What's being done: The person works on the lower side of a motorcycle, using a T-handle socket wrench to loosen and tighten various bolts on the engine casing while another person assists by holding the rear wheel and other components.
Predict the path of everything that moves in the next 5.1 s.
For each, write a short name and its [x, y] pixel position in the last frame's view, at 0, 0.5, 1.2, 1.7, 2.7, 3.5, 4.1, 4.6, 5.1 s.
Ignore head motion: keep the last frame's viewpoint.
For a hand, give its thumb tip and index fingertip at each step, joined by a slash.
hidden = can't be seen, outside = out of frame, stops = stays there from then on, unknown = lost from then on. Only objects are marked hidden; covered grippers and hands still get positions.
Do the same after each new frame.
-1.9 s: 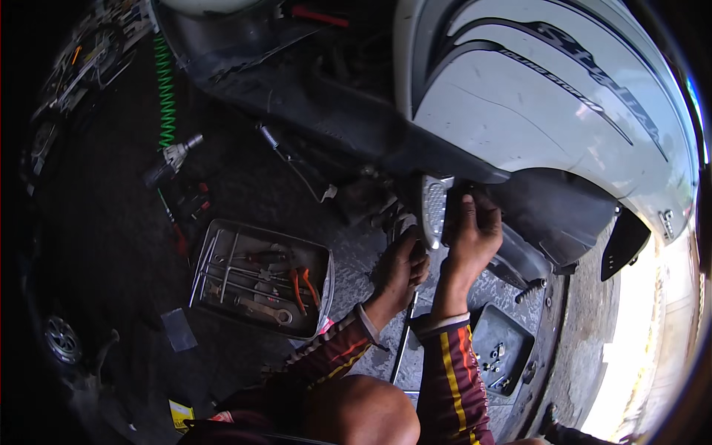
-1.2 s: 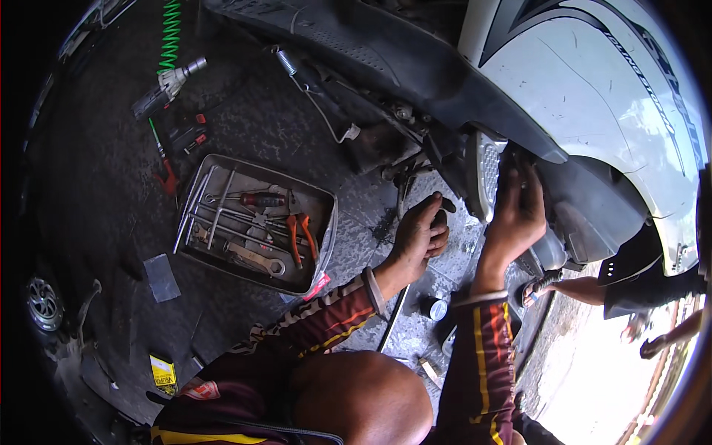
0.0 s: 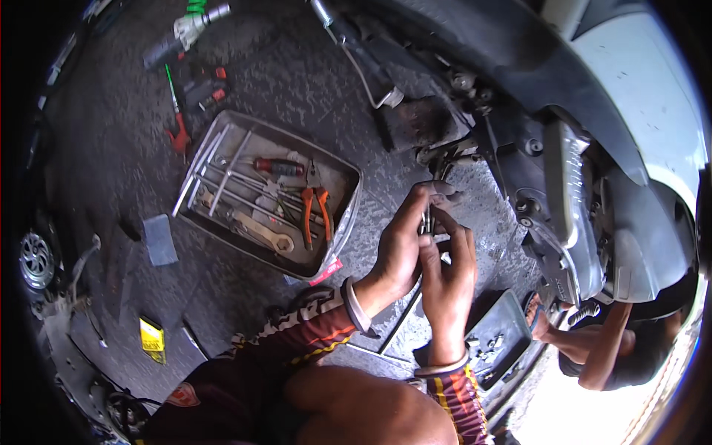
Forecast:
handful of dark bolts: [428, 220] [447, 225] [465, 230] [435, 254] hidden [442, 236] [442, 263] [460, 273] [457, 272]
left hand: [421, 191]/[446, 192] [425, 239]/[438, 214] [440, 148]/[432, 142] [461, 123]/[454, 107] [469, 115]/[458, 108] [434, 233]/[435, 227] [501, 114]/[480, 80] [500, 90]/[483, 59] [501, 95]/[493, 71]
right hand: [426, 238]/[438, 216] [427, 227]/[414, 220] [467, 226]/[458, 237] [442, 260]/[435, 271] [444, 243]/[436, 242] [449, 236]/[449, 230] [439, 262]/[435, 259] [460, 272]/[458, 267] [457, 272]/[454, 268]

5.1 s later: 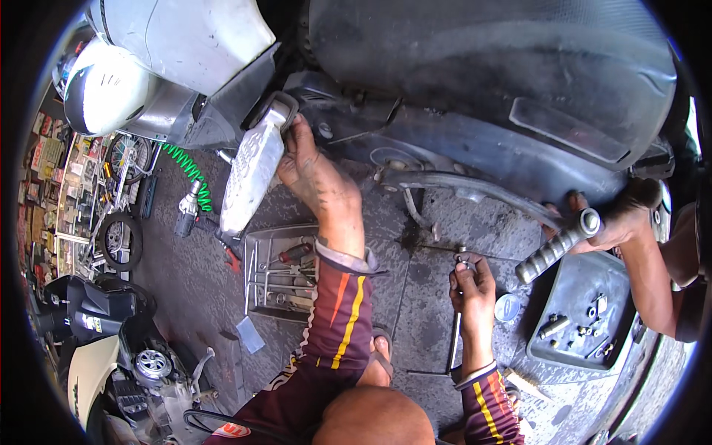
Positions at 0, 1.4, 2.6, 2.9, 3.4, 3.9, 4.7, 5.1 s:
handful of dark bolts: [464, 264] [472, 264] [426, 247] [425, 240] [405, 178] [459, 185] [483, 198] [504, 194]
left hand: [300, 118]/[287, 108] [294, 115]/[288, 112] [378, 241]/[386, 263] [344, 232]/[355, 250] [355, 219]/[372, 231] [365, 222]/[385, 236] [427, 141]/[440, 134] [422, 146]/[427, 137]
right hand: [461, 265]/[461, 260] [484, 248]/[473, 249] [417, 258]/[418, 251] [431, 242]/[429, 239] [407, 186]/[415, 174] [457, 185]/[461, 181] [486, 210]/[485, 200] [505, 190]/[502, 200]

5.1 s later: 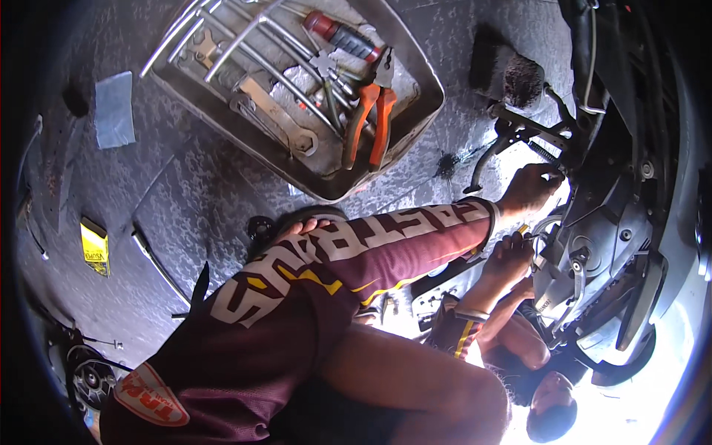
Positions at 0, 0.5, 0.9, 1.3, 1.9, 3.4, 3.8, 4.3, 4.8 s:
handful of dark bolts: [526, 236] [557, 205] [554, 191] [558, 199] [565, 198] hidden hidden hidden hidden
left hand: [559, 184]/[560, 177] [577, 183]/[574, 169] [564, 179]/[560, 168] [567, 183]/[559, 174] [577, 189]/[575, 177] [537, 160]/[534, 167] [496, 205]/[498, 213] [479, 198]/[487, 208] [475, 193]/[483, 204]
right hand: [529, 236]/[522, 235] [557, 215]/[548, 214] [555, 203]/[546, 201] [556, 205]/[546, 208] [570, 204]/[565, 191] [552, 203]/[538, 195] [492, 216]/[490, 209] [541, 248]/[540, 236] [547, 235]/[545, 224]

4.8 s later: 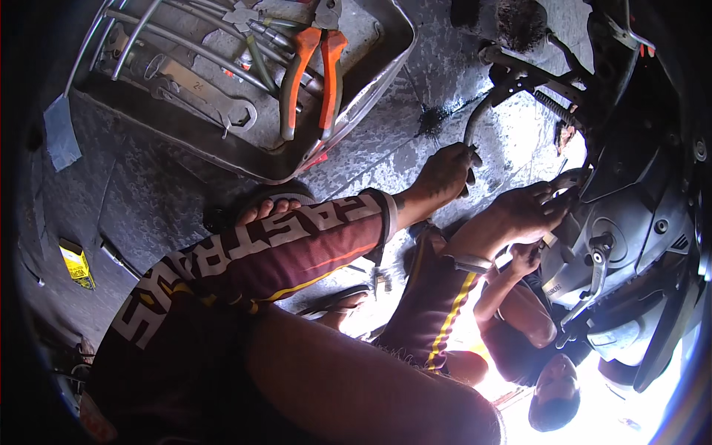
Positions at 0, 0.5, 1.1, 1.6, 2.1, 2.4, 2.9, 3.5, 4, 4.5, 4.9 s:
handful of dark bolts: hidden hidden [530, 219] [540, 198] [543, 197] [543, 199] [520, 197] [505, 198] hidden hidden hidden
left hand: [469, 155]/[479, 168] [566, 199]/[572, 190] [552, 193]/[553, 186] [548, 175]/[543, 178] [549, 179]/[545, 181] [546, 178]/[542, 181] [556, 164]/[553, 168] [575, 149]/[567, 139] [572, 125]/[555, 133] [556, 94]/[541, 102] [566, 101]/[550, 108]
right hand: [558, 208]/[554, 194] [520, 225]/[518, 215] [525, 222]/[525, 216] [540, 203]/[535, 194] [541, 203]/[537, 195] [540, 205]/[538, 195] [519, 201]/[516, 189] [499, 206]/[496, 194] [558, 169]/[550, 157] [558, 167]/[557, 165] [559, 160]/[553, 155]

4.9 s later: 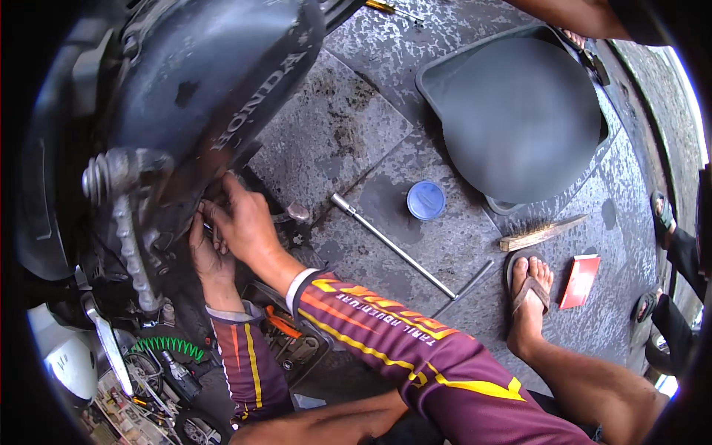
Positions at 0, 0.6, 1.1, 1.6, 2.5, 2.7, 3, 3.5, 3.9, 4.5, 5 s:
steel casing bolt: hidden hidden [354, 108] [314, 73] [325, 86] hidden hidden hidden hidden hidden hidden
left hand: [194, 209]/[210, 196] [292, 179]/[287, 150] [287, 97]/[299, 73] [288, 101]/[308, 89] [306, 114]/[321, 96] [303, 116]/[316, 95] [305, 120]/[319, 100] [181, 247]/[189, 225] [170, 280]/[178, 235] [183, 270]/[202, 233] [364, 316]/[370, 285]
right hand: [210, 203]/[217, 192] [300, 208]/[308, 194] [365, 118]/[364, 109] [331, 86]/[330, 80] [326, 96]/[330, 81] [324, 87]/[330, 79] [333, 82]/[336, 82] outside outside [374, 45]/[381, 28] outside

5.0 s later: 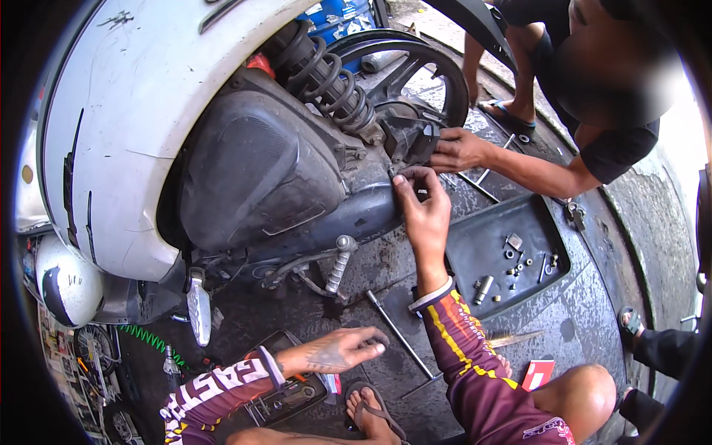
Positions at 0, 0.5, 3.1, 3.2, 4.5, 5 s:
long steel bolt: [542, 268] [542, 268] [542, 268] [542, 268] [305, 276] hidden
left hand: [383, 348]/[385, 339] [395, 358]/[396, 353] [299, 288]/[308, 280] [297, 288]/[305, 281] [320, 342]/[329, 339] [355, 359]/[363, 356]
right hand: [399, 181]/[407, 180] [405, 168]/[411, 170] [541, 274]/[547, 269] [543, 273]/[549, 268] [303, 286]/[302, 268] [310, 261]/[305, 264]

